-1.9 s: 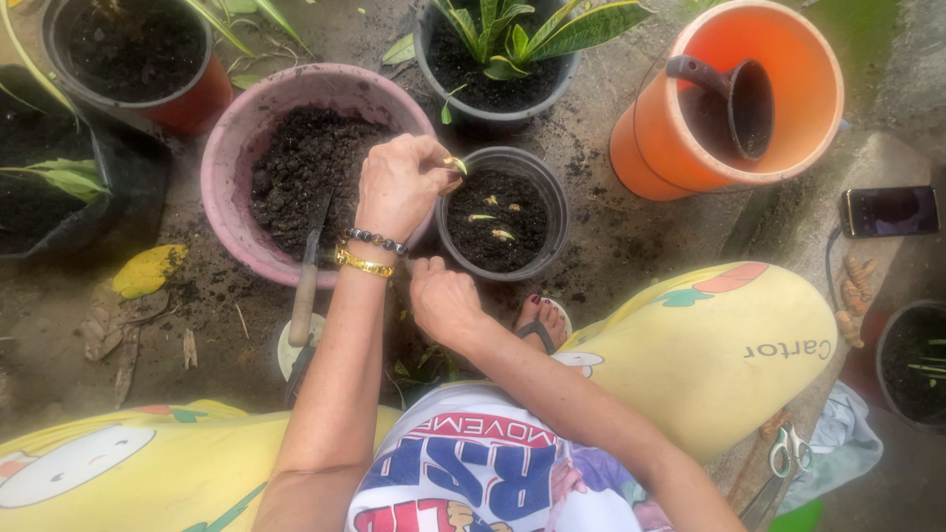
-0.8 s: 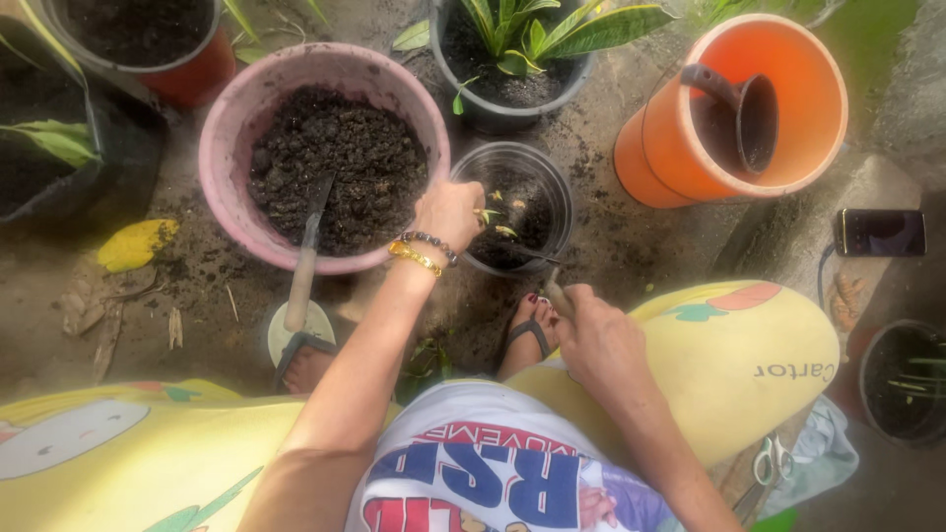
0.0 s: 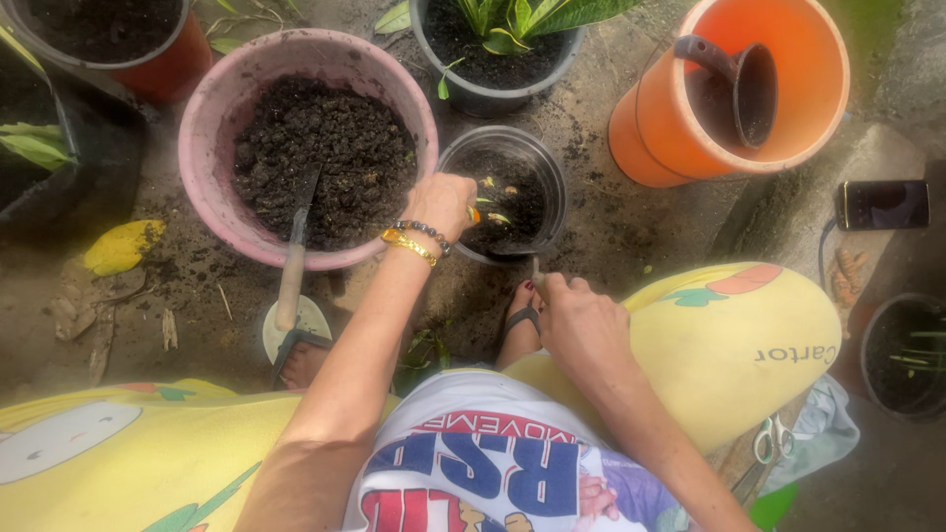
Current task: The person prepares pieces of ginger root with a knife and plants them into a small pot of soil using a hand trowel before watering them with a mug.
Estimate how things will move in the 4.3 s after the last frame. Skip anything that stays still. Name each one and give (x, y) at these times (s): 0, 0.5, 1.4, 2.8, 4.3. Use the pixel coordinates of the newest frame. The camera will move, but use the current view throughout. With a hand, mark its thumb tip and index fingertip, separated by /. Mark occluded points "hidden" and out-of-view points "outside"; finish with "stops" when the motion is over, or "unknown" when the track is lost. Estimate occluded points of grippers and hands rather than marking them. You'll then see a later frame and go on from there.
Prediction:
hand trowel with wooden handle: (534, 263) (542, 259) (562, 257) (527, 237) (562, 261)
sprouted ginger piece with orange cut end: (475, 213) (470, 214) hidden (493, 207) (467, 232)
left hand: (468, 214)/(467, 204) (467, 209)/(467, 201) (473, 217)/(480, 210) (477, 207)/(479, 201) (497, 228)/(505, 221)
right hand: (550, 304)/(552, 286) (558, 301)/(560, 276) (592, 305)/(577, 270) (549, 285)/(544, 255) (586, 315)/(581, 280)

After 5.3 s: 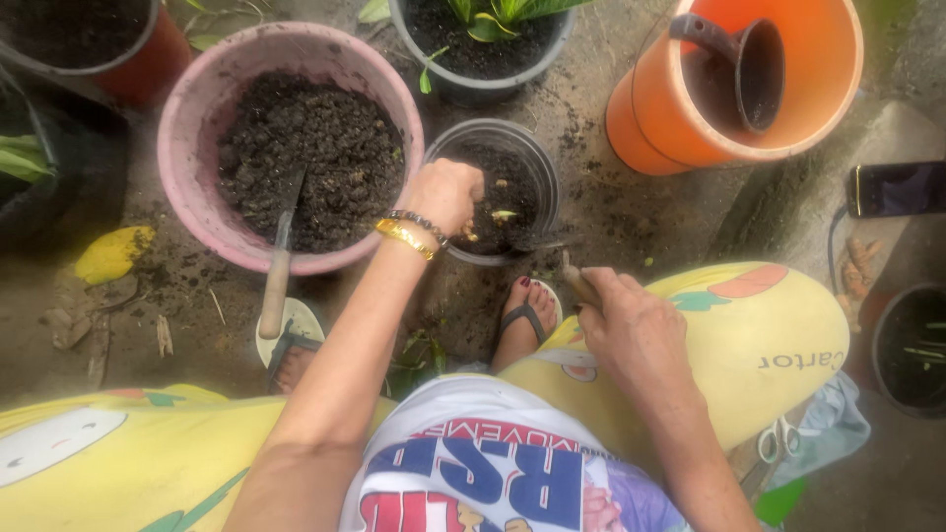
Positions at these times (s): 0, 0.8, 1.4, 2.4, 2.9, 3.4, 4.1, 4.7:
hand trowel with wooden handle: (565, 253) (557, 253) (492, 242) (532, 255) (525, 261) (577, 257) (551, 162) (529, 167)
sprouted ginger piece with orange cut end: (470, 233) (473, 222) (469, 198) hidden hidden (478, 219) stops
left hand: (465, 205)/(470, 201) (460, 214)/(469, 209) (458, 203)/(460, 197) (469, 215)/(470, 215) (471, 220)/(471, 217) (457, 185)/(457, 191) (454, 204)/(458, 200) (459, 212)/(465, 205)
right hand: (589, 307)/(588, 277) (577, 305)/(576, 276) (503, 290)/(501, 261) (552, 308)/(549, 275) (545, 306)/(543, 281) (593, 310)/(601, 276) (580, 201)/(576, 179) (552, 204)/(545, 184)

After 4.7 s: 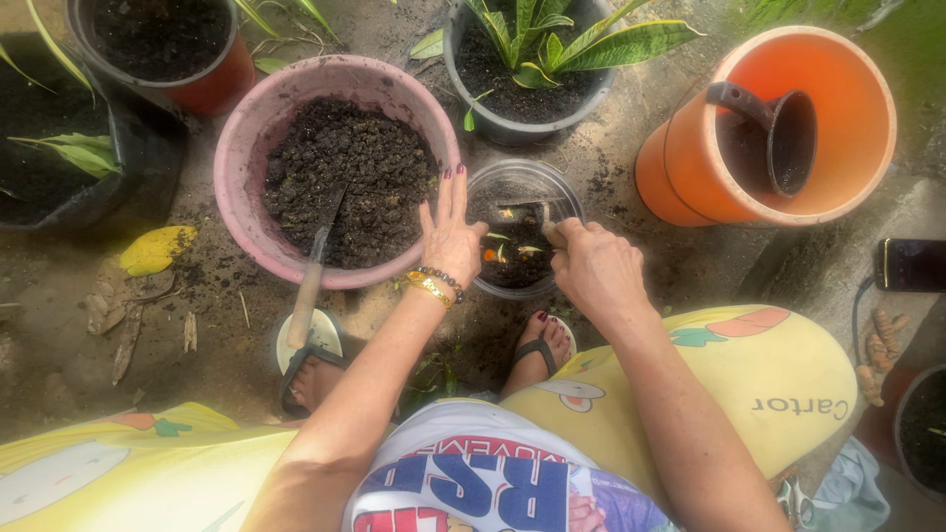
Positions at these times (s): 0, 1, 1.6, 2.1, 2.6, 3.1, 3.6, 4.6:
hand trowel with wooden handle: (544, 214) (569, 206) (583, 200) (581, 201) (553, 219) (552, 215) (553, 218) (533, 226)
small green seedling with thin stem: (469, 118) (469, 118) (469, 118) (484, 123) (499, 127) (471, 175) (465, 171) (483, 191)
left hand: (472, 247)/(478, 241) (462, 138)/(468, 139) (486, 98)/(504, 96) (506, 71)/(508, 76) (485, 157)/(491, 159) (474, 197)/(476, 196) (466, 186)/(472, 176) (476, 203)/(485, 192)
right hand: (563, 254)/(559, 233) (586, 248)/(590, 224) (595, 245)/(604, 217) (596, 243)/(601, 218) (579, 258)/(575, 230) (575, 247)/(572, 226) (583, 253)/(574, 228) (570, 252)/(553, 236)

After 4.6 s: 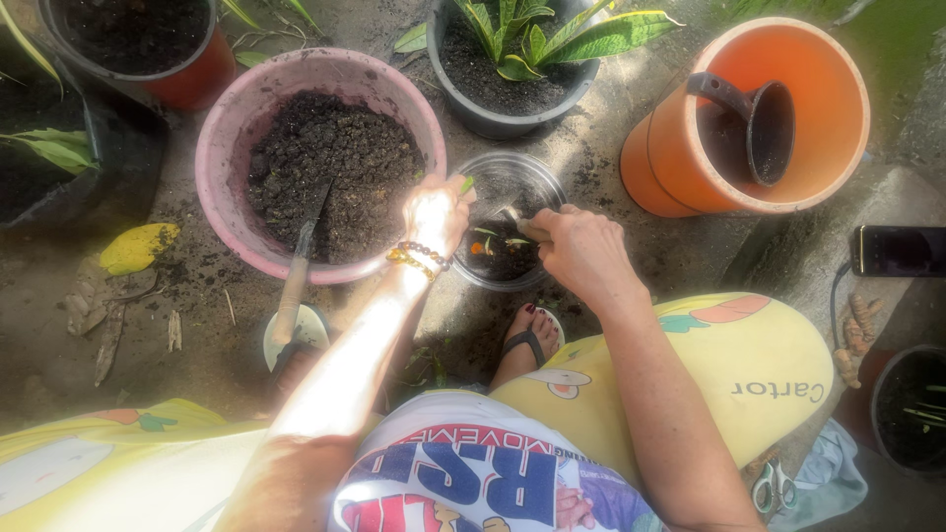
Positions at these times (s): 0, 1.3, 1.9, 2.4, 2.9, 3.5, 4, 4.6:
hand trowel with wooden handle: (513, 217) (557, 191) (559, 199) (567, 199) (573, 195) (572, 202) (579, 204) (583, 208)
small green seedling with thin stem: (466, 186) (489, 189) (399, 209) hidden hidden hidden hidden hidden
left hand: (458, 197)/(466, 186) (467, 216)/(472, 227) (381, 203)/(383, 184) (488, 205)/(494, 205) (478, 211)/(489, 207) (487, 215)/(487, 210) (487, 208)/(489, 206) (495, 215)/(500, 213)
right hand: (549, 243)/(533, 227) (575, 224)/(576, 204) (575, 233)/(576, 213) (580, 231)/(585, 214) (580, 222)/(586, 219) (587, 233)/(589, 216) (595, 239)/(594, 221) (602, 242)/(602, 224)

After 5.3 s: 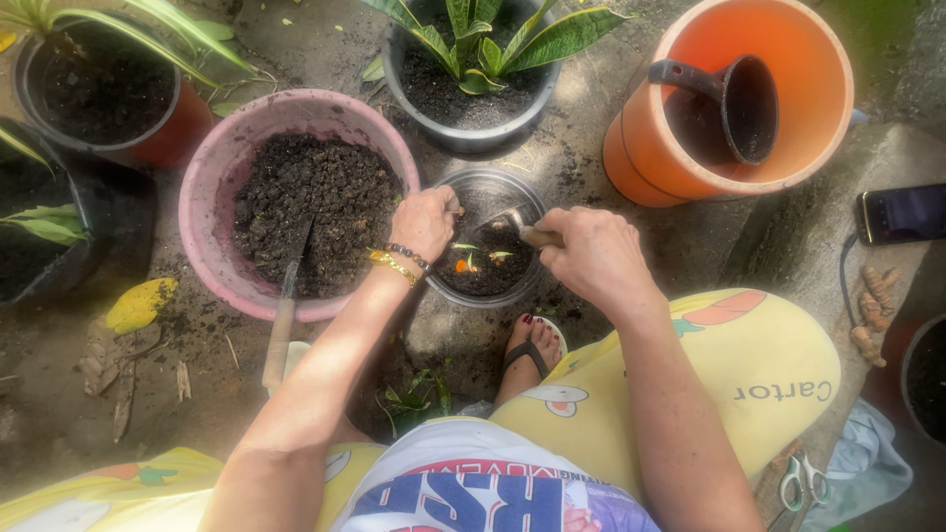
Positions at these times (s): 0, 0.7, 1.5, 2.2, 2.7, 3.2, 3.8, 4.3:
hand trowel with wooden handle: (516, 222) (505, 222) (485, 224) (499, 224) (548, 206) (548, 206) (483, 202) (490, 203)
left hand: (441, 206)/(451, 209) (437, 210)/(448, 212) (444, 211)/(452, 212) (465, 213)/(474, 213) (473, 218)/(479, 220) (462, 218)/(475, 213) (363, 183)/(373, 176) (362, 249)/(377, 237)
right hand: (544, 247)/(540, 229) (538, 242)/(527, 236) (526, 252)/(506, 240) (543, 253)/(521, 235) (593, 249)/(579, 221) (588, 249)/(577, 220) (508, 235)/(503, 218) (522, 237)/(509, 215)

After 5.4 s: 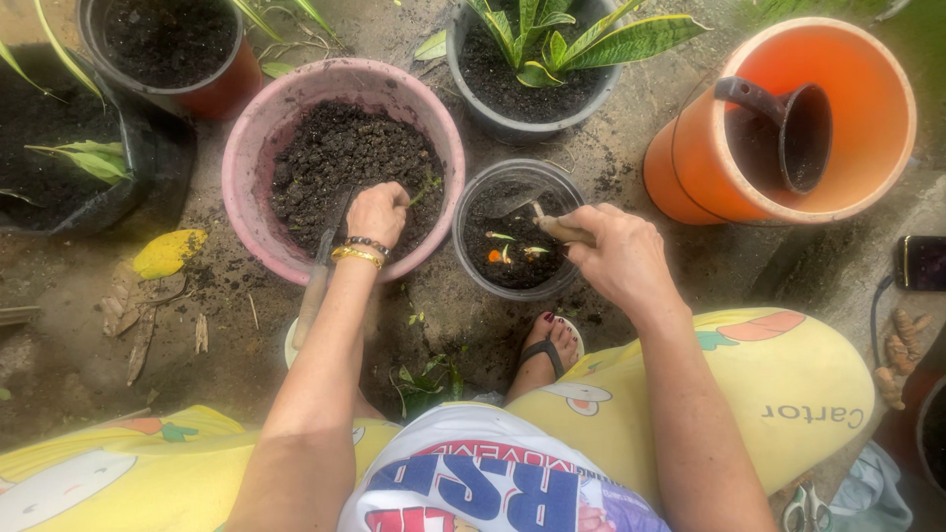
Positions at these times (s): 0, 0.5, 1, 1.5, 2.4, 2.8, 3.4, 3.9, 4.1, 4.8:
hand trowel with wooden handle: (537, 211) (512, 219) (530, 225) (533, 231) (548, 229) (592, 212) (548, 235) (560, 217) (575, 196) (549, 203)
small green seedling with thin stem: (426, 183) (435, 112) (508, 181) (501, 208) (524, 190) (527, 191) (519, 195) (509, 168) (507, 163) hidden
left hand: (397, 207)/(404, 202) (462, 177)/(458, 175) (485, 203)/(492, 201) (482, 218)/(494, 204) (489, 211)/(495, 203) (485, 211)/(489, 201) (501, 200)/(507, 205) (481, 177)/(486, 179) (504, 189)/(512, 175) (471, 204)/(484, 199)
right hand: (576, 247)/(561, 222) (552, 252)/(535, 235) (576, 263)/(555, 238) (582, 266)/(555, 242) (592, 265)/(574, 242) (637, 262)/(629, 228) (591, 269)/(575, 242) (603, 250)/(587, 224) (602, 237)/(603, 206) (560, 229)/(564, 218)

